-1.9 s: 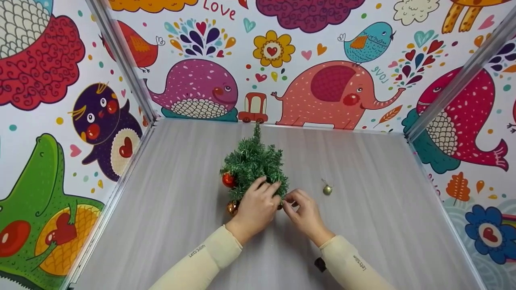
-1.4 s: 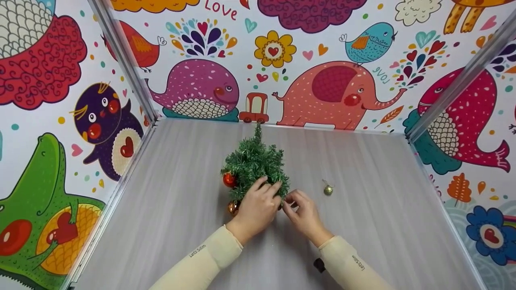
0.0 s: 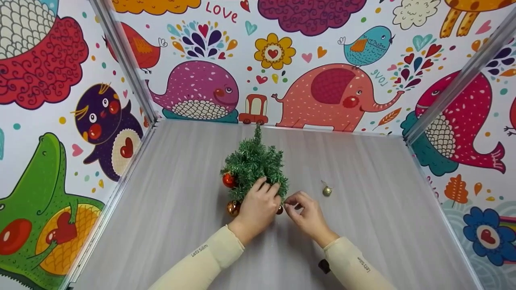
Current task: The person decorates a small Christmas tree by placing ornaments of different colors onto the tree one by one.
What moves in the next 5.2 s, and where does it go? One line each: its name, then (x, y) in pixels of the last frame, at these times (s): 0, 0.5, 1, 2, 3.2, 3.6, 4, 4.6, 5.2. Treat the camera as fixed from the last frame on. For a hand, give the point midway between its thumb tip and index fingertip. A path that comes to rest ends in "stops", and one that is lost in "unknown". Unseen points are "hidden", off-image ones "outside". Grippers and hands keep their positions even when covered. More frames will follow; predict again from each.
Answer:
dark brown ball ornament: (280, 210) (278, 211) (269, 215) stops
left hand: (274, 203) (275, 203) (276, 203) (270, 191) (262, 192) (257, 190) (253, 191) (257, 197) (252, 196)
right hand: (285, 208) (287, 208) (293, 208) (312, 207) (326, 195) stops

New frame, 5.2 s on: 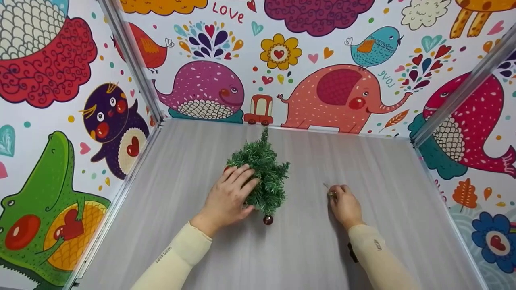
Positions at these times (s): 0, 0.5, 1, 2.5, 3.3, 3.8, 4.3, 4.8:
pale gold ball ornament: (331, 194) (330, 192) (319, 193) (291, 202) (279, 208) (279, 207) (279, 206) (279, 203)
left hand: (256, 196) (255, 196) (257, 196) (277, 199) (278, 199) (277, 200) (276, 201) (275, 194)
right hand: (330, 197) (329, 196) (318, 197) (293, 207) (286, 205) (281, 206) (284, 204) (284, 197)

